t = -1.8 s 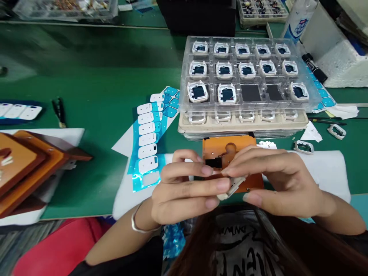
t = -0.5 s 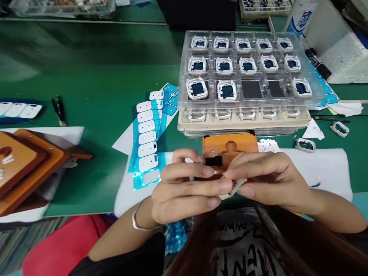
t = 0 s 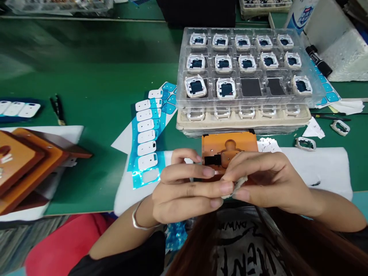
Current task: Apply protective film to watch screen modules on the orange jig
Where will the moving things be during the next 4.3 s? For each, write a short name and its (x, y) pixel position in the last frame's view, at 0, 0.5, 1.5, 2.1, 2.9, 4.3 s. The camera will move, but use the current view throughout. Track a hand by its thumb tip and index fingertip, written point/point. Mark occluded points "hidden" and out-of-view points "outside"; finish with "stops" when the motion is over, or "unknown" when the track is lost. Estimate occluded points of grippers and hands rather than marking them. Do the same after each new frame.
white watch screen module: (235, 186) (238, 185) (234, 186) (234, 185) hidden (100, 113)
left hand: (211, 194)/(196, 206) (212, 196)/(203, 205) (211, 194)/(198, 204) (218, 197)/(209, 199) (232, 223)/(220, 182) (123, 114)/(115, 113)
right hand: (228, 202)/(219, 192) (225, 207)/(229, 186) (229, 198)/(218, 188) (223, 212)/(229, 175) (224, 177)/(221, 161) (237, 159)/(235, 159)

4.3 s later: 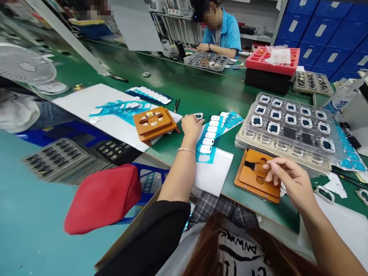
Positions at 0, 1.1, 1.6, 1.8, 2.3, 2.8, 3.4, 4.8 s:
white watch screen module: (198, 117) (196, 97) stops
blue strip of protective films: (209, 138) (209, 138) (211, 131) (208, 130) (275, 145) (269, 161) (261, 153) (219, 135)
black and white film piece: hidden hidden hidden hidden (253, 181) (264, 178) (267, 178) (267, 173)
left hand: (203, 120)/(200, 118) (217, 132)/(206, 120) (219, 134)/(202, 123) (216, 134)/(202, 120) (258, 160)/(235, 130) (266, 188)/(252, 190) (257, 180)/(254, 185) (258, 185)/(262, 177)
right hand: (272, 163)/(267, 166) (263, 172)/(259, 175) (261, 172)/(257, 174) (261, 172)/(257, 174) (260, 178)/(256, 166) (266, 181)/(264, 177) (269, 177)/(268, 164) (309, 147)/(315, 137)

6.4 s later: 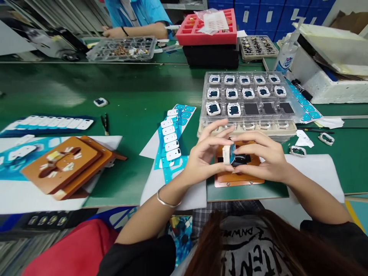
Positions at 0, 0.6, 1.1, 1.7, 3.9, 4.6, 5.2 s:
white watch screen module: (229, 154) (232, 156) (239, 157) (239, 156) hidden (219, 173) (231, 171)
black and white film piece: (241, 159) (241, 159) hidden hidden hidden (232, 164) (232, 171)
left hand: (235, 172)/(234, 146) (234, 175)/(231, 150) (237, 169)/(232, 153) (237, 168)/(233, 153) (204, 129)/(216, 135) (239, 186)/(233, 150) (238, 200)/(241, 158)
right hand: (232, 171)/(236, 158) (233, 166)/(235, 156) (241, 166)/(239, 154) (240, 164)/(238, 156) unknown

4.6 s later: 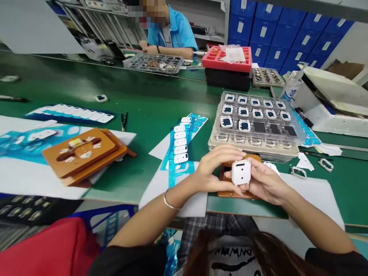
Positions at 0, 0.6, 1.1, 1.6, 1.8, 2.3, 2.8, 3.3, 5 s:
white watch screen module: (241, 172) (241, 179) (243, 179) (239, 170) (238, 170) (241, 174) (241, 181) (234, 166) hidden
black and white film piece: (241, 172) (240, 180) (243, 179) (259, 184) (272, 168) hidden hidden hidden hidden
left hand: (244, 195)/(245, 159) (243, 209)/(251, 168) (247, 201)/(248, 170) (238, 198)/(241, 159) (239, 199)/(242, 159) (243, 185)/(241, 177) (236, 181)/(239, 185) (240, 182)/(232, 162) unknown
right hand: (249, 168)/(241, 168) (245, 179)/(243, 178) (247, 176)/(247, 180) (269, 181)/(266, 187) (276, 164)/(275, 163) (249, 184)/(248, 184) (242, 184)/(245, 190) (289, 174)/(296, 176) unknown

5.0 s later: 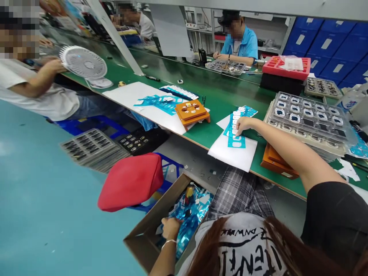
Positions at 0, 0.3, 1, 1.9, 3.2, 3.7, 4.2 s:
white watch screen module: hidden hidden hidden hidden hidden (232, 127) (281, 122)
blue strip of protective films: hidden (236, 130) (237, 131) (242, 139) (237, 125) (245, 127) (281, 127)
black and white film piece: hidden hidden hidden (247, 140) (291, 142) (283, 149) (293, 145)

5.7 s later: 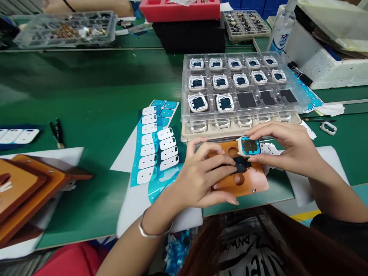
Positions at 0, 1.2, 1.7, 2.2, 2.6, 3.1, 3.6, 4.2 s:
white watch screen module: (249, 146) (236, 165) (235, 165) (237, 166) (237, 166) (237, 167) (235, 166) (223, 179)
black and white film piece: (240, 164) hidden hidden hidden hidden hidden (236, 171) (223, 186)
left hand: (240, 205)/(241, 171) (202, 158)/(218, 162) (240, 179)/(234, 156) (135, 190)/(203, 154) (111, 150)/(181, 143) (132, 159)/(187, 145) (237, 198)/(225, 158) (239, 221)/(223, 177)
right hand: (248, 161)/(248, 145) (237, 176)/(234, 162) (239, 171)/(236, 162) (241, 182)/(226, 148) (207, 202)/(177, 172) (217, 184)/(203, 164) (247, 184)/(230, 154) (230, 177)/(225, 178)

